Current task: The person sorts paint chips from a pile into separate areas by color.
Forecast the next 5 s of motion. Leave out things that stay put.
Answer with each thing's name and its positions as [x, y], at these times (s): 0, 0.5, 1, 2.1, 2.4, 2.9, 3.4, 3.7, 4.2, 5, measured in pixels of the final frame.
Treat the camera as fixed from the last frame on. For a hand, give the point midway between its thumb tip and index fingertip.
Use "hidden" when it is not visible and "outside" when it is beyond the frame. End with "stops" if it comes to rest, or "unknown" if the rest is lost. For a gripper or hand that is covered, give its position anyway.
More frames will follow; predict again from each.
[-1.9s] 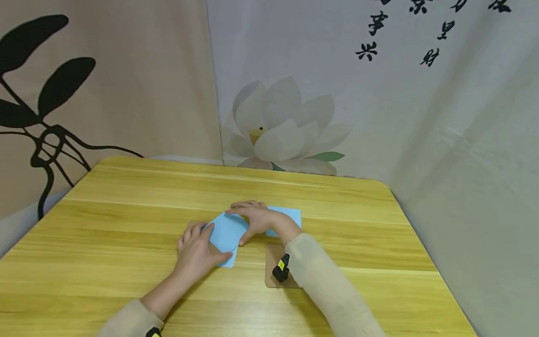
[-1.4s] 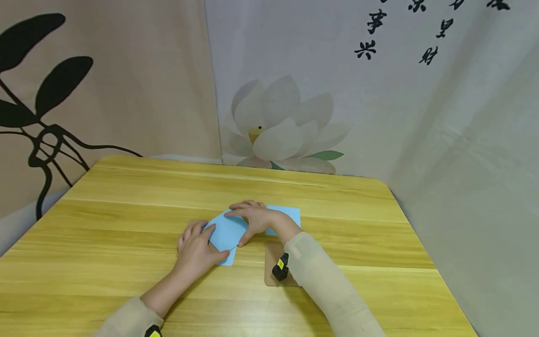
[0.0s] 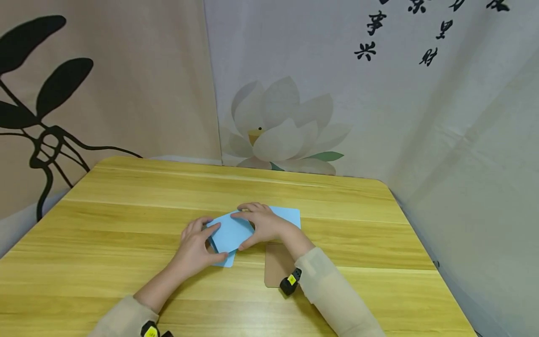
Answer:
light blue square paint chip: [231, 231] [239, 233] [257, 232] [283, 221] stops
left hand: [219, 238] [227, 239] [243, 236] [270, 223] [271, 223] [270, 225] [270, 224] [262, 224] [246, 227] [217, 239]
right hand: [229, 231] [240, 233] [257, 233] [281, 222] [283, 223] [283, 224] [283, 224] [282, 222] [271, 226] [243, 233]

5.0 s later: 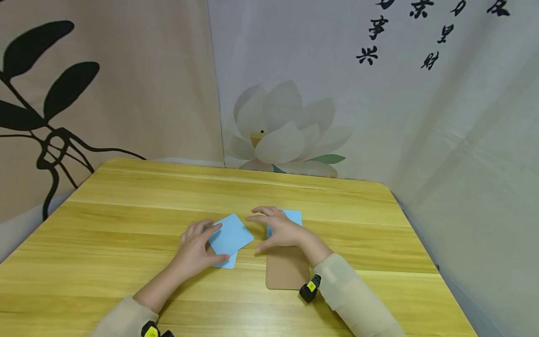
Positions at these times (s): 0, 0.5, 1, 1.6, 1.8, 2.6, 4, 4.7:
light blue square paint chip: [228, 234] [228, 234] [228, 234] [228, 236] [228, 236] [233, 233] [279, 223] [286, 225]
left hand: [220, 240] [215, 243] [214, 244] [215, 245] [215, 244] [217, 239] [263, 224] [271, 225]
right hand: [246, 234] [234, 235] [229, 235] [229, 236] [229, 235] [234, 232] [278, 223] [286, 225]

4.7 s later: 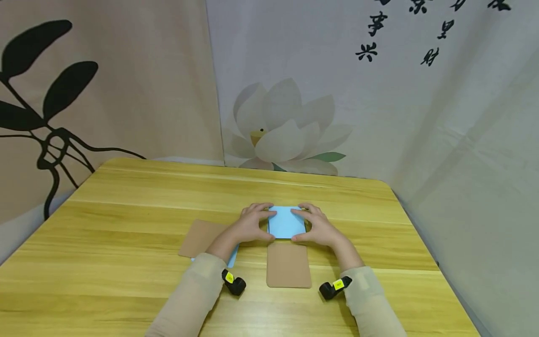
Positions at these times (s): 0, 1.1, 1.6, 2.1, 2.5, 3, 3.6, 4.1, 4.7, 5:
left hand: [271, 224] [272, 224] [265, 225] [251, 231] [235, 235] [215, 238] [200, 238] [195, 238] stops
right hand: [285, 223] [287, 223] [285, 222] [274, 223] [265, 225] [245, 229] [220, 237] [209, 241] stops

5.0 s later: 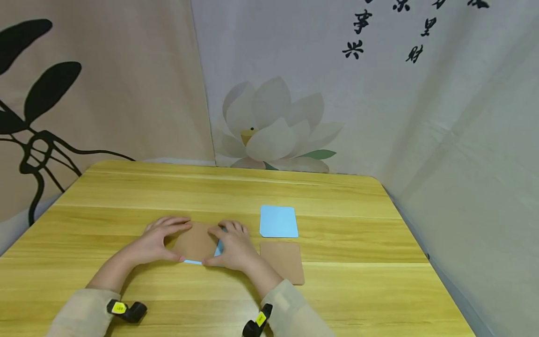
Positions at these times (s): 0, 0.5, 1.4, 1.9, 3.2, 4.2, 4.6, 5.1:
brown square paint chip: [195, 242] [197, 240] [228, 243] [251, 250] [281, 264] stops
left hand: [186, 240] [187, 240] [215, 245] [236, 252] [267, 267] [257, 263] [236, 256] [219, 249]
right hand: [199, 244] [202, 243] [235, 246] [256, 253] [285, 266] [281, 262] [268, 253] [243, 252]

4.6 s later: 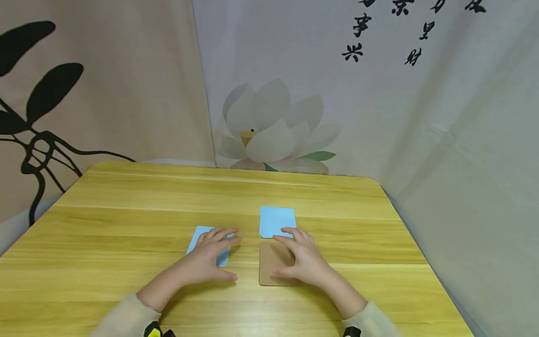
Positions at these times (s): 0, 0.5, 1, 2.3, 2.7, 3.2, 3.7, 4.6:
light blue square paint chip: [210, 246] [210, 246] [210, 246] [210, 246] [209, 246] [209, 245] [211, 247] [234, 237]
left hand: [236, 257] [219, 250] [206, 246] [197, 245] [197, 245] [197, 244] [199, 246] [222, 238]
right hand: [267, 254] [243, 252] [222, 252] [214, 248] [214, 248] [214, 248] [215, 249] [240, 239]

